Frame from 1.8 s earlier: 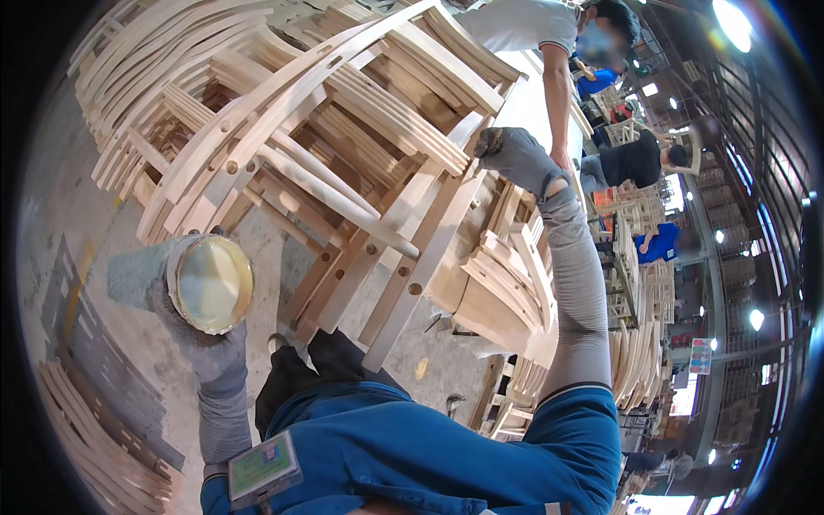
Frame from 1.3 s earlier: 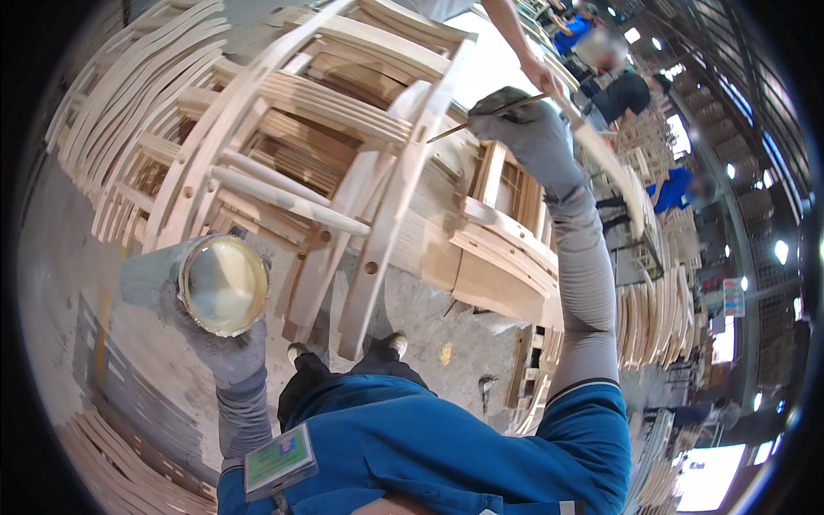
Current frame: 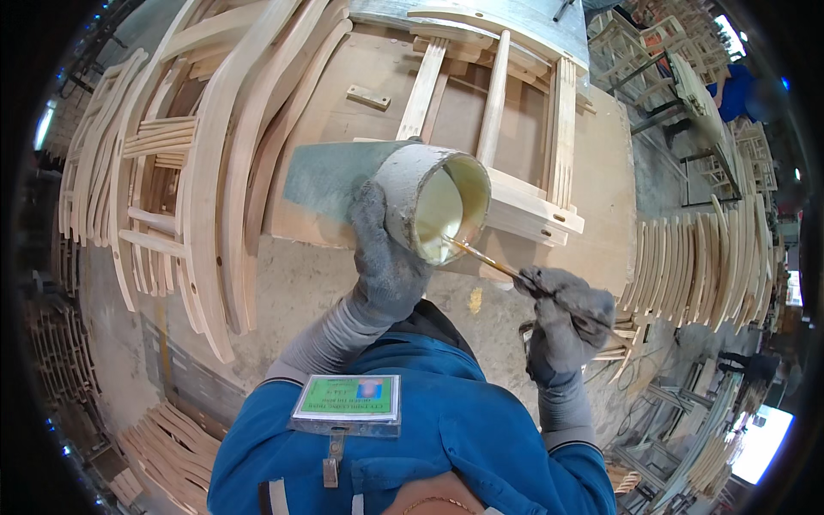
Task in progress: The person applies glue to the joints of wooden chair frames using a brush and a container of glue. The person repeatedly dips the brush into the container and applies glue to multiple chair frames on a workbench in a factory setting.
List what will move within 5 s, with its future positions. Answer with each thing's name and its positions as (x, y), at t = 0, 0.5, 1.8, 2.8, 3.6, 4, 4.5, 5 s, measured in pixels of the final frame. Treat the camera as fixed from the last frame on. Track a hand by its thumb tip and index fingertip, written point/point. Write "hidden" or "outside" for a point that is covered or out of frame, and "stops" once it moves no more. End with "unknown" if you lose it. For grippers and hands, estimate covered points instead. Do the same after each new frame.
glue container: (422, 201) (357, 172) (299, 187) (318, 179) (429, 187) (403, 125) (346, 87) (339, 76)
thin glue brush: (521, 279) (525, 186) (468, 155) (490, 155) (529, 275) (539, 106) outside outside
left hand: (366, 193)/(405, 160) (307, 167)/(350, 140) (257, 196)/(282, 167) (268, 185)/(301, 153) (347, 168)/(413, 131) (368, 121)/(388, 111) (316, 81)/(343, 73) (313, 72)/(336, 65)
right hand: (539, 314)/(563, 303) (525, 186)/(531, 177) (447, 155)/(460, 157) (474, 158)/(477, 150) (540, 322)/(555, 308) (563, 105)/(561, 105) outside outside

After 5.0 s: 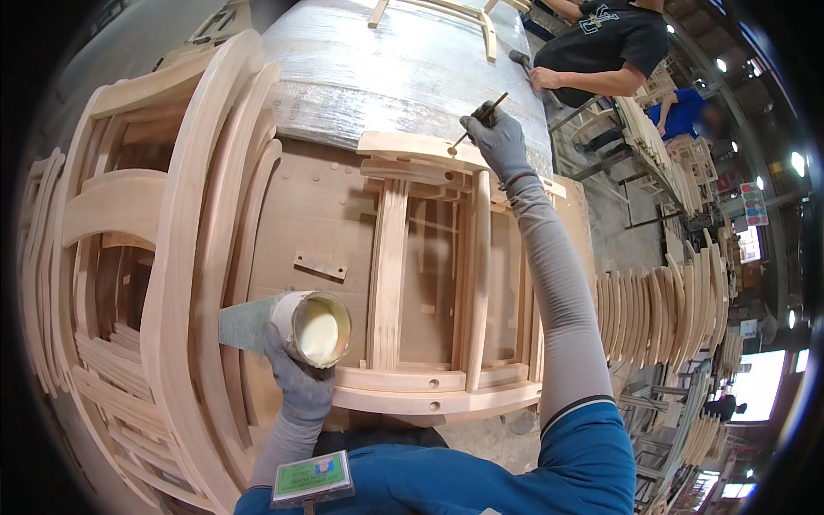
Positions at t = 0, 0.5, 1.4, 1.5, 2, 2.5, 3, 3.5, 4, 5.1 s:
glue container: (304, 328) (310, 348) (573, 373) (586, 371) (553, 332) (491, 320) (486, 313) (480, 314) (481, 316) (575, 378)
thin glue brush: (479, 121) (493, 127) (619, 417) (635, 400) (627, 337) (584, 174) (575, 169) (569, 162) (575, 175) (623, 406)
left hand: (271, 334)/(290, 300) (273, 360)/(293, 318) (572, 407)/(550, 356) (582, 399)/(565, 346) (535, 353)/(541, 305) (473, 333)/(470, 294) (467, 323)/(465, 286) (461, 327)/(461, 290) (460, 325)/(462, 287) (558, 409)/(570, 343)
right hand: (462, 118)/(472, 121) (482, 125)/(484, 122) (623, 433)/(635, 429) (637, 419)/(646, 412) (637, 338)/(640, 331) (587, 165)/(582, 168) (572, 161)/(571, 166) (563, 160)/(563, 162) (574, 163)/(573, 169) (624, 418)/(634, 411)

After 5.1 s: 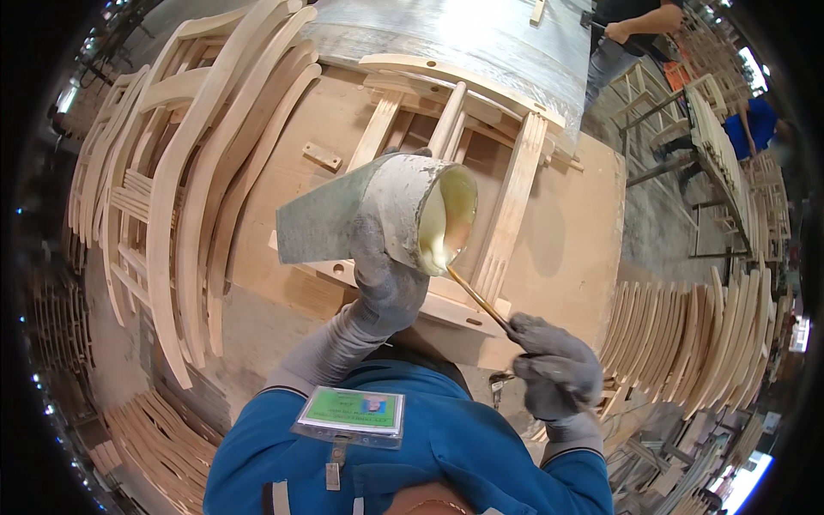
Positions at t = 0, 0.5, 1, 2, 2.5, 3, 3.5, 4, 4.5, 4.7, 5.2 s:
glue container: (409, 212) (398, 268) (368, 267) (314, 258) (280, 253) (269, 283) (276, 385) (217, 438) (158, 427) (127, 399) (96, 362)
thin glue brush: (510, 330) (476, 394) (529, 364) (503, 341) (509, 344) (520, 368) (432, 501) outside (183, 495) (153, 459) (103, 413)
left hand: (350, 218)/(411, 167) (337, 258)/(409, 207) (321, 249)/(368, 233) (291, 267)/(291, 226) (235, 241)/(272, 217) (231, 254)/(276, 246) (245, 357)/(274, 351) (190, 418)/(215, 417) (131, 406)/(150, 404) (109, 387)/(117, 376) (82, 352)/(93, 336)
right hand: (512, 359)/(527, 350) (486, 421)/(502, 414) (534, 360)/(536, 354) (490, 333)/(494, 334) (501, 335)/(506, 336) (533, 380)/(537, 375) outside/(447, 512) outside (176, 477)/(172, 484) (155, 456)/(150, 459) (105, 410)/(102, 413)

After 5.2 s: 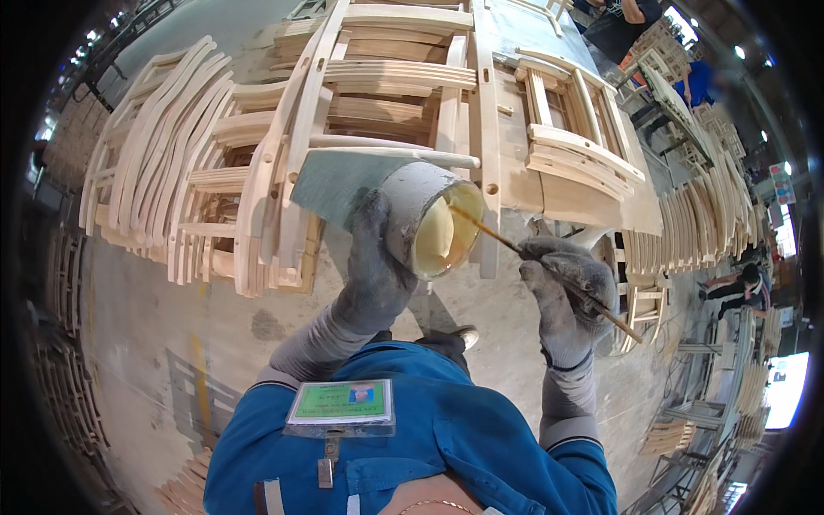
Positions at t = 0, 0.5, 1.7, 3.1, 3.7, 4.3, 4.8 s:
glue container: (425, 218) (379, 204) (312, 203) (253, 212) (308, 212) (242, 227) (180, 254)
thin glue brush: (543, 270) (482, 307) (478, 205) (472, 158) (444, 184) (345, 233) (249, 158)
left hand: (377, 197)/(408, 171) (317, 194)/(368, 170) (333, 237)/(284, 196) (273, 226)/(227, 201) (278, 225)/(284, 193) (241, 243)/(228, 212) (204, 246)/(168, 253)
right hand: (522, 280)/(548, 266) (482, 338)/(505, 327) (499, 204)/(501, 199) (450, 156)/(468, 165) (449, 190)/(458, 172) (383, 238)/(372, 235) (259, 153)/(252, 153)

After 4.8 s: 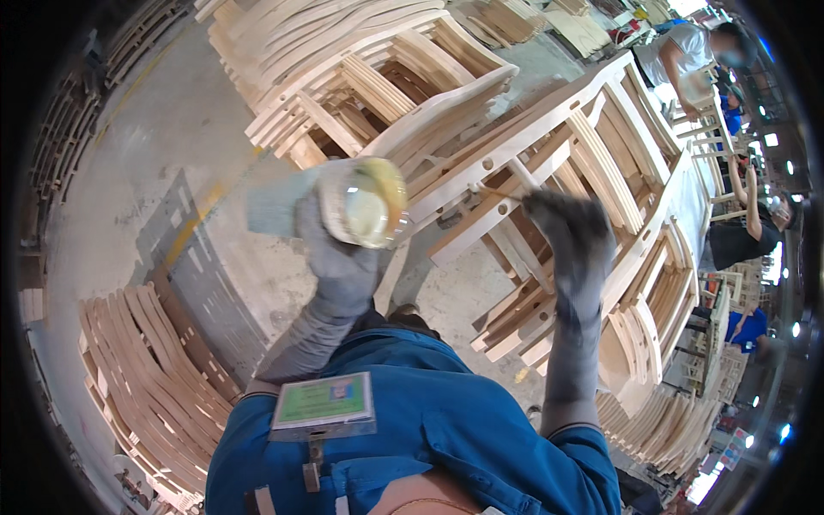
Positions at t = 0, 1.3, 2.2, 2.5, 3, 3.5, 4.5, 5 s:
glue container: (354, 202) (296, 182) (392, 109) (478, 118) (469, 113) (430, 119) (526, 99) (526, 101)
thin glue brush: (530, 205) (523, 146) (477, 246) (536, 244) (638, 108) (616, 99) (651, 146) (595, 226)
left hand: (398, 229)/(334, 183) (327, 201)/(266, 166) (315, 114)/(390, 74) (440, 126)/(461, 79) (493, 150)/(456, 88) (457, 155)/(399, 97) (542, 139)/(505, 66) (483, 67)/(529, 72)
right hand: (546, 217)/(539, 206) (503, 146)/(521, 150) (497, 284)/(496, 269) (535, 268)/(545, 247) (640, 103)/(634, 104) (606, 93)/(603, 95) (656, 139)/(656, 136) (593, 270)/(609, 248)

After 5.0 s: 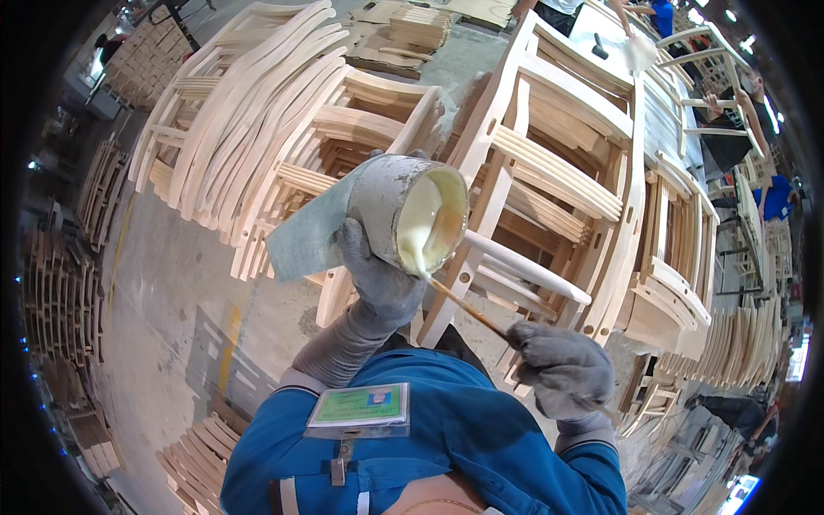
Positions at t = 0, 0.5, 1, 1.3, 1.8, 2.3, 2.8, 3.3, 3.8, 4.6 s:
glue container: (399, 215) (450, 227) (437, 207) (413, 201) (386, 201) (365, 212) (338, 260) (467, 316) (643, 400) (634, 318)
thin glue brush: (507, 337) (536, 324) (682, 222) (663, 197) (655, 192) (648, 211) (643, 248) (667, 357) (675, 448) (680, 420)
wooden chair back frame: (556, 174) (556, 174) (556, 174) (556, 174) (556, 174) (556, 174) (561, 171) (547, 161) (454, 121) (454, 121)
left hand: (333, 222)/(394, 167) (411, 234)/(438, 178) (441, 234)/(410, 182) (411, 221)/(390, 181) (384, 222)/(361, 186) (392, 245)/(335, 196) (364, 288)/(306, 239) (489, 330)/(464, 282) (642, 407)/(650, 383) (638, 307)/(639, 301)
right hand: (515, 383)/(522, 364) (541, 350)/(555, 330) (684, 212)/(681, 217) (653, 190)/(659, 196) (646, 189)/(653, 192) (639, 211)/(647, 214) (636, 262)/(630, 258) (654, 365)/(669, 348) (653, 458)/(674, 445) (666, 437)/(678, 423)

